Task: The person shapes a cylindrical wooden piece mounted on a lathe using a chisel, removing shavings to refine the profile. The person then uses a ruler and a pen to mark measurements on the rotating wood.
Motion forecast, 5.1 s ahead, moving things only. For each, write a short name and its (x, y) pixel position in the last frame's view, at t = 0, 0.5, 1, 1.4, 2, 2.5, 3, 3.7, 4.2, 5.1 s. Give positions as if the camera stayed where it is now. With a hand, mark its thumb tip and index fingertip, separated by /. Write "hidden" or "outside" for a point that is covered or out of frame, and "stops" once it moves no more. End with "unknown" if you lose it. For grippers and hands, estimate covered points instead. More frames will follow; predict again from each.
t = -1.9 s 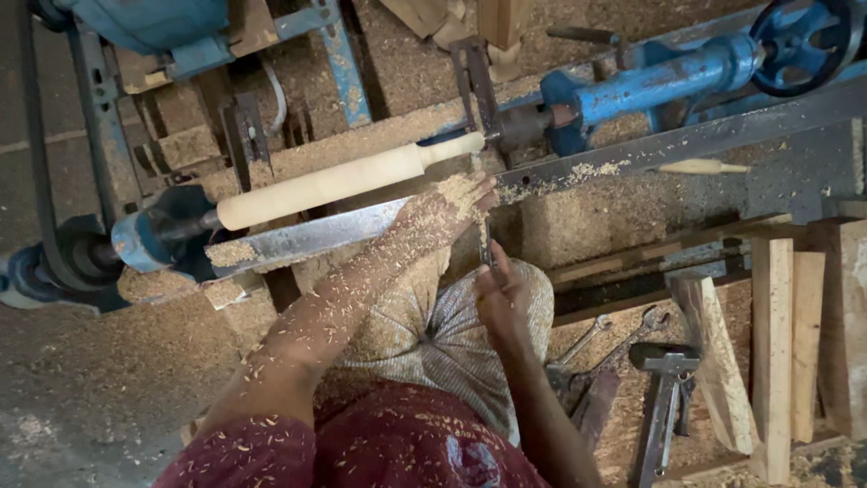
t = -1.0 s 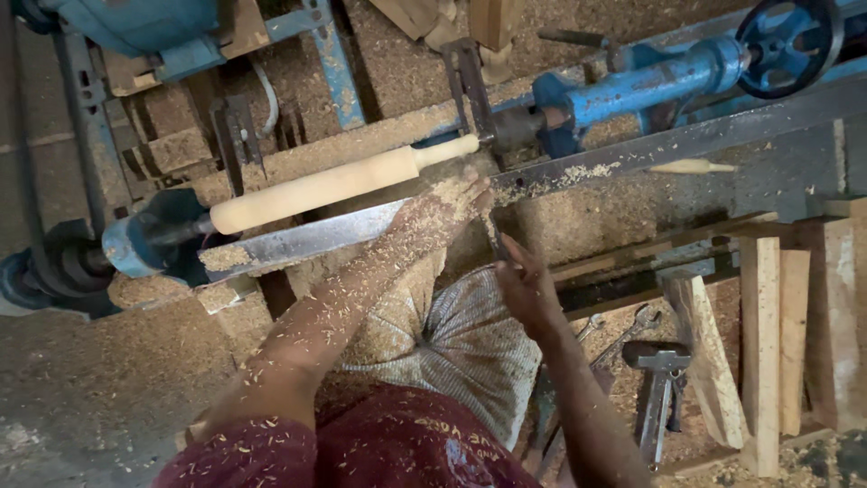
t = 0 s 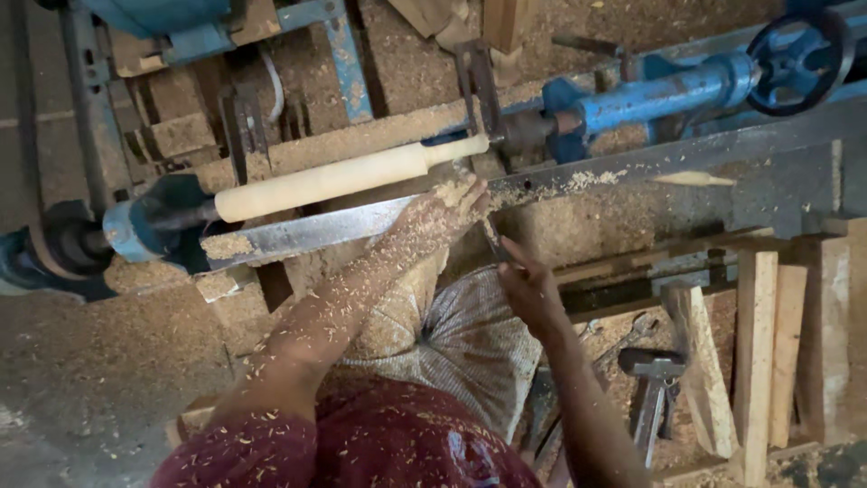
narrow metal gouge chisel: (493, 239) (480, 245) (486, 241) (488, 249) (530, 395) hidden hidden (504, 381) hidden hidden
flat steel chisel with pointed tang: hidden hidden hidden hidden (596, 438) (596, 438) (596, 438) (608, 437) (601, 444) (622, 276)
left hand: (455, 215)/(478, 191) (462, 213)/(479, 186) (453, 220)/(477, 196) (460, 220)/(471, 198) (484, 235)/(486, 202) (519, 328)/(520, 303) (430, 301)/(431, 279) (434, 306)/(438, 285) (568, 405)/(586, 391) (513, 245)/(514, 215)
right hand: (502, 270)/(499, 242) (478, 272)/(483, 244) (499, 275)/(492, 244) (502, 280)/(497, 252) (518, 436)/(537, 419) (518, 440)/(526, 436) (484, 451)/(507, 436) (530, 429)/(543, 425) (573, 427)/(583, 425) (575, 316)/(563, 303)

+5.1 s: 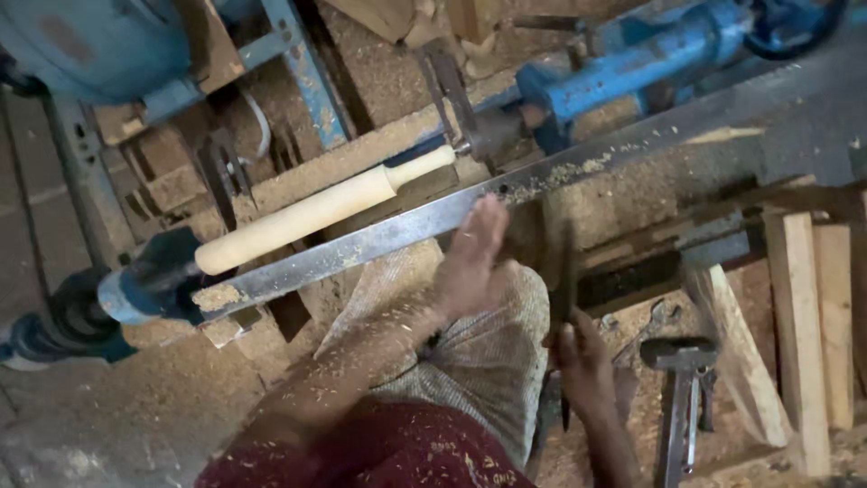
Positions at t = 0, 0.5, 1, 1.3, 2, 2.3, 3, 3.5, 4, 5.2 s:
flat steel chisel with pointed tang: (566, 305) (533, 198) (539, 173) (533, 173) (524, 185) (520, 196) (478, 234) (447, 243) (424, 258) (460, 246)
left hand: (494, 258)/(494, 226) (487, 223)/(509, 187) (483, 218)/(505, 180) (479, 220)/(503, 181) (477, 224)/(503, 185) (484, 225)/(495, 186) (489, 225)/(483, 199) (480, 214)/(474, 199) (477, 209)/(469, 199) (450, 235)/(473, 206)
right hand: (566, 325)/(556, 311) (551, 245)/(542, 219) (556, 221)/(544, 202) (552, 220)/(542, 198) (550, 224)/(540, 199) (547, 235)/(541, 210) (504, 265)/(508, 240) (477, 274)/(485, 250) (449, 279)/(453, 252) (470, 273)/(475, 244)

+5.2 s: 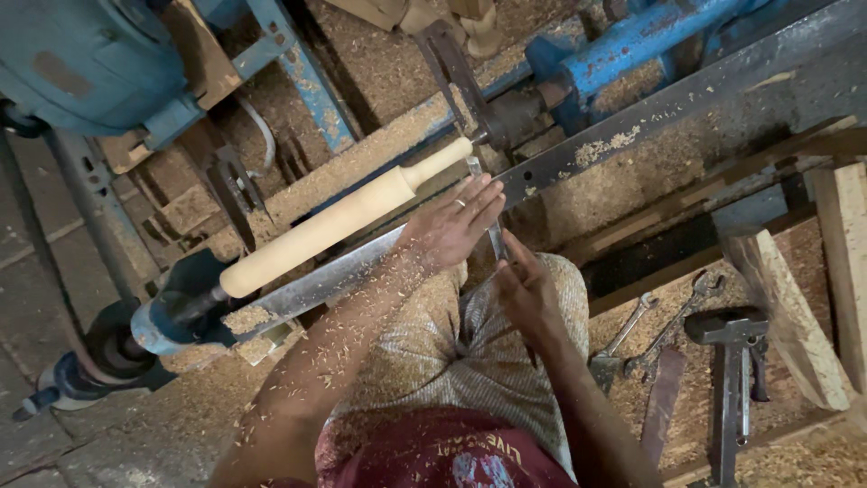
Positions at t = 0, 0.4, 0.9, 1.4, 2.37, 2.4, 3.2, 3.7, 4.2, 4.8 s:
flat steel chisel with pointed tang: (501, 252) (502, 251) (504, 248) (507, 247) (530, 233) (530, 233) (561, 203) (551, 218) (496, 251) (497, 249)
left hand: (475, 228)/(498, 195) (479, 230)/(501, 195) (484, 221)/(500, 195) (484, 223)/(502, 192) (488, 226)/(509, 189) (488, 223)/(509, 188) (469, 192)/(504, 167) (501, 231)/(519, 190) (486, 225)/(498, 196) (481, 235)/(502, 194)
right hand: (500, 266)/(501, 234) (501, 266)/(504, 234) (506, 265)/(509, 233) (510, 263)/(509, 233) (541, 254)/(533, 226) (542, 252)/(533, 223) (579, 218)/(562, 189) (565, 234)/(549, 210) (496, 263)/(503, 230) (496, 263)/(498, 232)

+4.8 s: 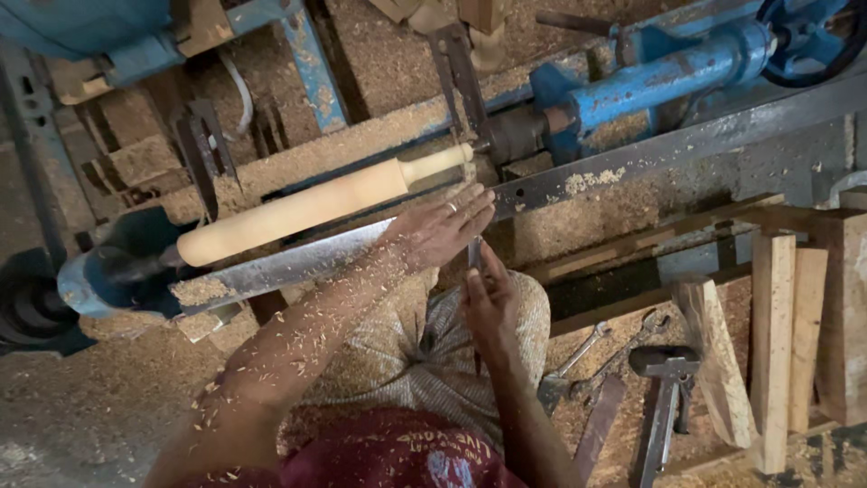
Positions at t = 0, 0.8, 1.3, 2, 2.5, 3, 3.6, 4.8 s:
flat steel chisel with pointed tang: (475, 260) (486, 257) (506, 245) (509, 256) (467, 260) (463, 259) (457, 261) (463, 266)
left hand: (461, 245)/(488, 209) (466, 233)/(484, 205) (437, 215)/(439, 227) (475, 240)/(501, 213) (451, 236)/(477, 202) (451, 233)/(476, 203) (456, 228)/(474, 200) (452, 242)/(481, 212)
right hand: (472, 274)/(477, 244) (484, 277)/(487, 245) (513, 268)/(509, 240) (509, 278)/(501, 246) (466, 266)/(466, 232) (462, 276)/(471, 243) (456, 273)/(465, 238) (462, 266)/(451, 269)

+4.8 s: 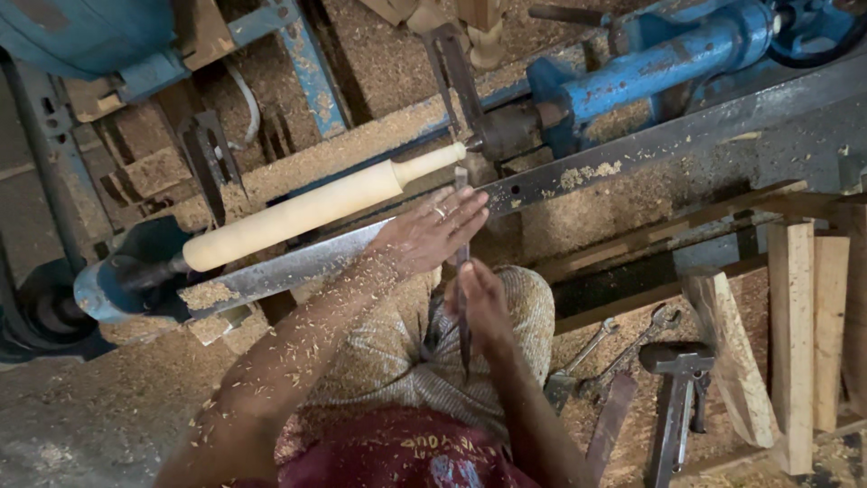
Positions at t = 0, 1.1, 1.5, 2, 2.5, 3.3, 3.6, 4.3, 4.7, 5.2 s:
flat steel chisel with pointed tang: (463, 268) (477, 259) (498, 251) (512, 240) (521, 233) (503, 242) (512, 234) (535, 209) (532, 223) (513, 230)
left hand: (452, 245)/(481, 215) (459, 239)/(479, 204) (465, 235)/(487, 199) (468, 231)/(492, 197) (471, 232)/(495, 198) (472, 240)/(489, 195) (471, 238)/(491, 192) (471, 233)/(493, 189) (482, 243)/(498, 194) (479, 243)/(495, 190)
right hand: (462, 268)/(452, 272) (479, 268)/(486, 236) (499, 262)/(500, 228) (516, 255)/(510, 221) (527, 247)/(519, 214) (509, 257)/(506, 223) (522, 253)/(514, 223) (550, 223)/(533, 195) (533, 249)/(528, 206) (525, 244)/(509, 233)

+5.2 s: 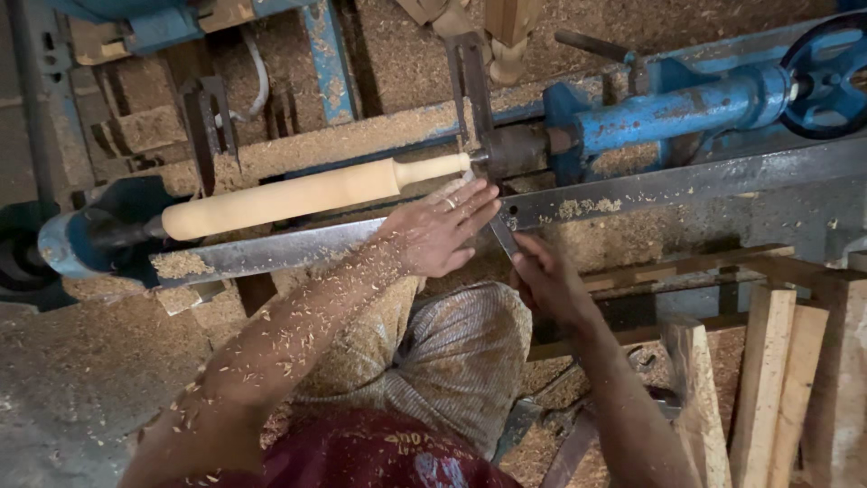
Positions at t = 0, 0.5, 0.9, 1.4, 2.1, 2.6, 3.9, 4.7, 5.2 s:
flat steel chisel with pointed tang: (509, 244) (497, 249) (464, 267) (447, 273) (447, 269) (439, 274) (450, 267) (464, 269) (459, 269)
left hand: (474, 252)/(498, 201) (473, 252)/(490, 202) (474, 245)/(481, 204) (460, 237)/(466, 211) (448, 234)/(467, 200) (452, 235)/(440, 223) (453, 233)/(469, 201) (468, 140)/(461, 137) (443, 245)/(475, 218)
right hand: (519, 259)/(504, 246) (504, 266)/(492, 247) (464, 275)/(473, 250) (446, 279)/(450, 248) (445, 274)/(457, 241) (433, 282)/(448, 237) (449, 273)/(458, 239) (465, 285)/(466, 253) (459, 279)/(465, 248)

